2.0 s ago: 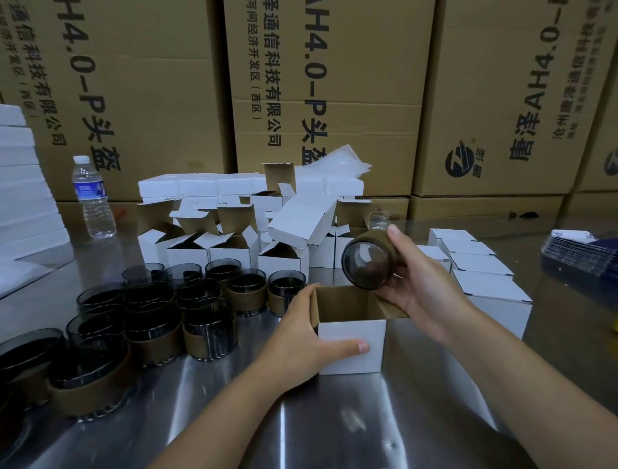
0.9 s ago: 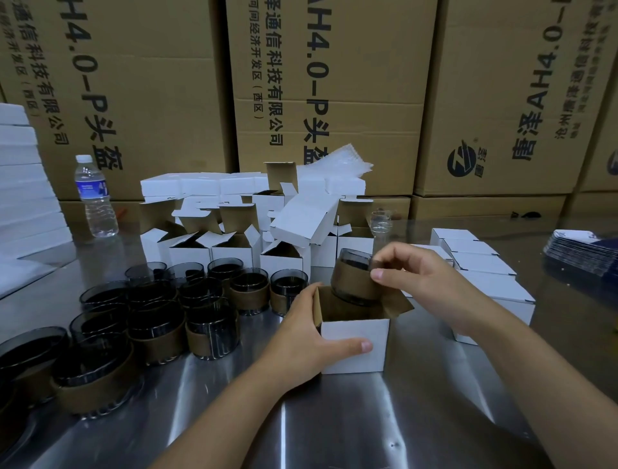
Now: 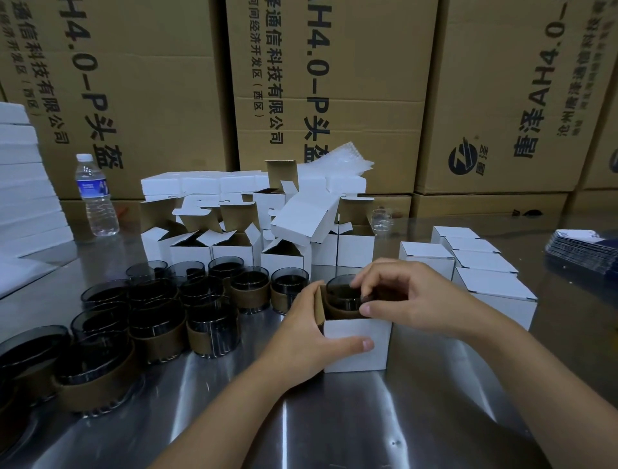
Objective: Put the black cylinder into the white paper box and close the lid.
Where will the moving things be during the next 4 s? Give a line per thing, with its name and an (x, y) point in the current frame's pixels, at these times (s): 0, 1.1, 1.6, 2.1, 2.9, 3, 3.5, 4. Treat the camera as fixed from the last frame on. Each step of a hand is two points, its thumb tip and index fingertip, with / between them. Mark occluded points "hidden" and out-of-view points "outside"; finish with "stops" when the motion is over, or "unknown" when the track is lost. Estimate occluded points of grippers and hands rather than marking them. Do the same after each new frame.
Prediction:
black glass cylinder with brown sleeve: (348, 298) (361, 309) (361, 309) (361, 309) (361, 309) (361, 309) hidden hidden
left hand: (374, 347)/(334, 280) (289, 270)/(314, 276) (306, 313)/(323, 303) (332, 300)/(345, 299) (333, 297)/(348, 298) (332, 297)/(349, 296) (331, 297)/(344, 286) (332, 294)/(338, 280)
right hand: (357, 308)/(362, 303) (407, 296)/(384, 283) (392, 302)/(369, 310) (382, 301)/(367, 311) (375, 291)/(360, 299) (370, 294)/(354, 296) (365, 300)/(345, 283) (367, 296)/(353, 281)

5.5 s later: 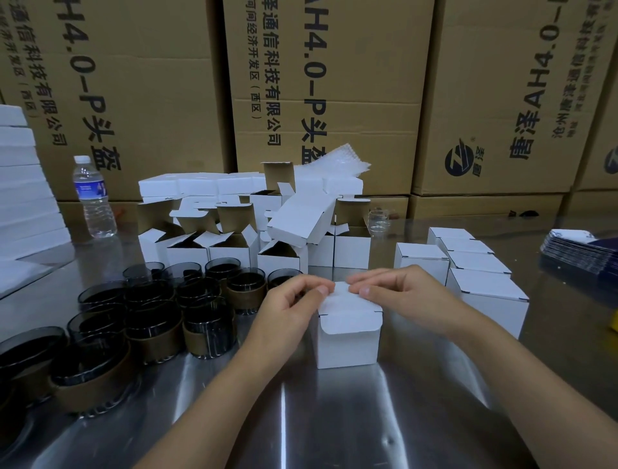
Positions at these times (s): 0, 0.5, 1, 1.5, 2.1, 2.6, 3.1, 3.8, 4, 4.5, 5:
white paper box: (348, 326) (363, 326) (366, 326) (367, 326) (366, 328) (362, 329) (363, 330) (355, 322) (382, 305) (410, 288) (405, 271)
left hand: (325, 291)/(340, 291) (351, 337)/(348, 302) (345, 318)/(350, 290) (342, 311)/(351, 290) (322, 292)/(345, 295) (323, 305)/(345, 298) (327, 305)/(347, 306) (334, 304)/(336, 293) (319, 290)/(325, 272) (326, 300)/(335, 289) (343, 321)/(346, 303)
right hand: (355, 291)/(345, 291) (358, 343)/(346, 295) (356, 324)/(343, 288) (362, 314)/(346, 289) (359, 290)/(345, 288) (353, 301)/(344, 293) (352, 305)/(344, 307) (318, 317)/(339, 299) (348, 298)/(373, 285) (397, 271)/(401, 262) (398, 273)/(400, 257)

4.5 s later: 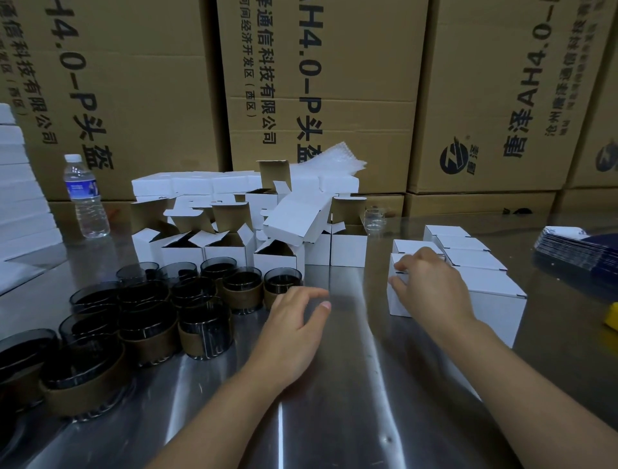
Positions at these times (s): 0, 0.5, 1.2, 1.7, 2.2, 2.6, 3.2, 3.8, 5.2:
white paper box: (410, 285) (403, 268) (402, 259) stops
white paper box: (297, 216) (297, 216) (297, 216) (295, 215) (355, 216) (352, 299) (334, 326) (332, 324) (343, 324)
left hand: (323, 299)/(332, 288) (341, 319)/(343, 301) (344, 327)/(348, 305) (344, 328)/(346, 305) (339, 324)/(337, 290) (339, 299)/(305, 245) (341, 303)/(299, 244) (304, 277)/(296, 267) (356, 323)/(322, 260)
right hand: (394, 269)/(398, 260) (395, 270)/(397, 255) (365, 252)/(369, 227) (315, 228)/(310, 222) (406, 189)/(397, 182) (381, 222)/(376, 227) (345, 252)/(352, 255) (332, 271)/(328, 259) (339, 270)/(338, 256)

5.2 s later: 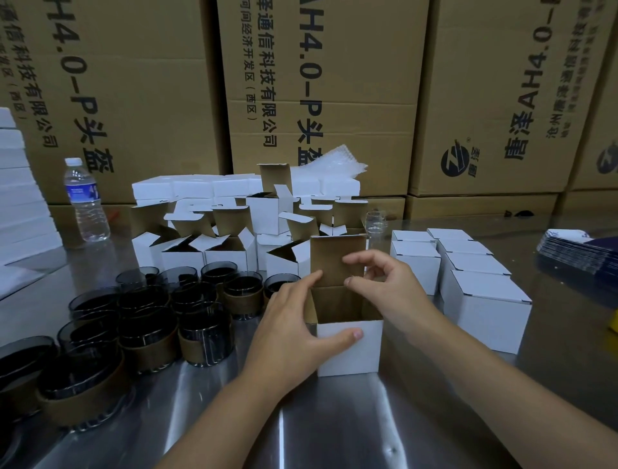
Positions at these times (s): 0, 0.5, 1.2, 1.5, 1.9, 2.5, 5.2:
black glass cylinder with brown sleeve: (205, 336) (205, 336) (205, 336) (205, 336) (205, 336) (205, 336) (200, 350)
left hand: (359, 330)/(324, 265) (354, 324)/(312, 260) (350, 324)/(312, 260) (354, 326)/(311, 260) (357, 329)/(315, 269) (358, 333)/(325, 279) unknown
right hand: (341, 275)/(341, 261) (374, 278)/(364, 273) (353, 286)/(357, 284) (360, 289)/(361, 251) (359, 288)/(348, 269) (358, 284)/(351, 291) (201, 351)/(194, 331)

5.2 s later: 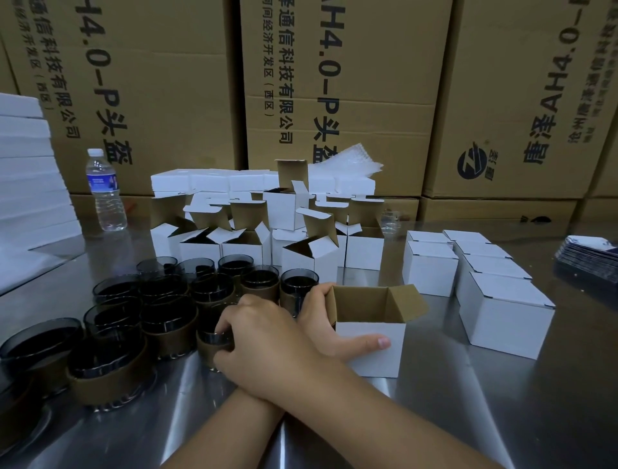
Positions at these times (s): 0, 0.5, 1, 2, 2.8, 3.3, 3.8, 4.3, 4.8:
black glass cylinder with brown sleeve: (220, 339) (226, 293) (353, 251) (365, 253) (368, 286) (358, 306) stops
right hand: (222, 340)/(214, 320) (213, 315)/(224, 291) (338, 280)/(360, 233) (381, 227)/(354, 238) (361, 286)/(363, 282) (363, 312)/(363, 313) (374, 311)/(381, 330) (393, 258)/(378, 263) (403, 298)/(383, 304)

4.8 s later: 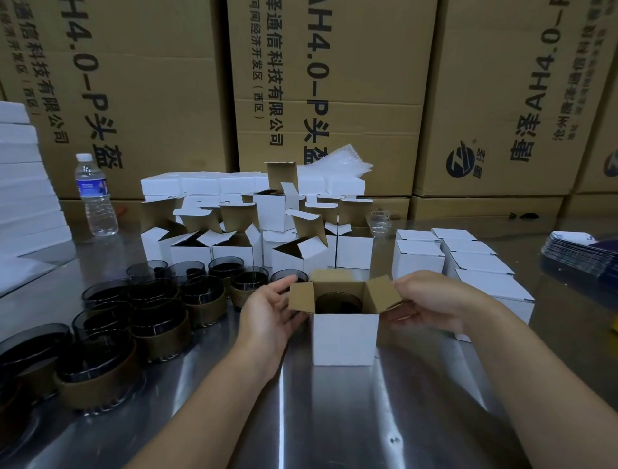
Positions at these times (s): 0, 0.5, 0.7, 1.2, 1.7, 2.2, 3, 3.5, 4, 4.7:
white paper box: (345, 325) (345, 325) (347, 324) (347, 325) (346, 324) (345, 324) (343, 324) (334, 318) stops
left hand: (281, 303)/(300, 277) (317, 290)/(324, 290) (321, 292)/(325, 291) (319, 290)/(322, 282) (320, 291)/(330, 283) (317, 291)/(322, 268) (309, 289)/(325, 283) (311, 291)/(328, 287) (336, 326)/(330, 284) (332, 312)/(328, 280)
right hand: (390, 296)/(371, 302) (381, 294)/(366, 304) (377, 294)/(363, 299) (367, 288)/(355, 292) (353, 301)/(338, 289) (358, 294)/(353, 270) (351, 289)/(341, 280) (346, 280)/(339, 282) (350, 322)/(339, 288) (351, 317)/(339, 285)

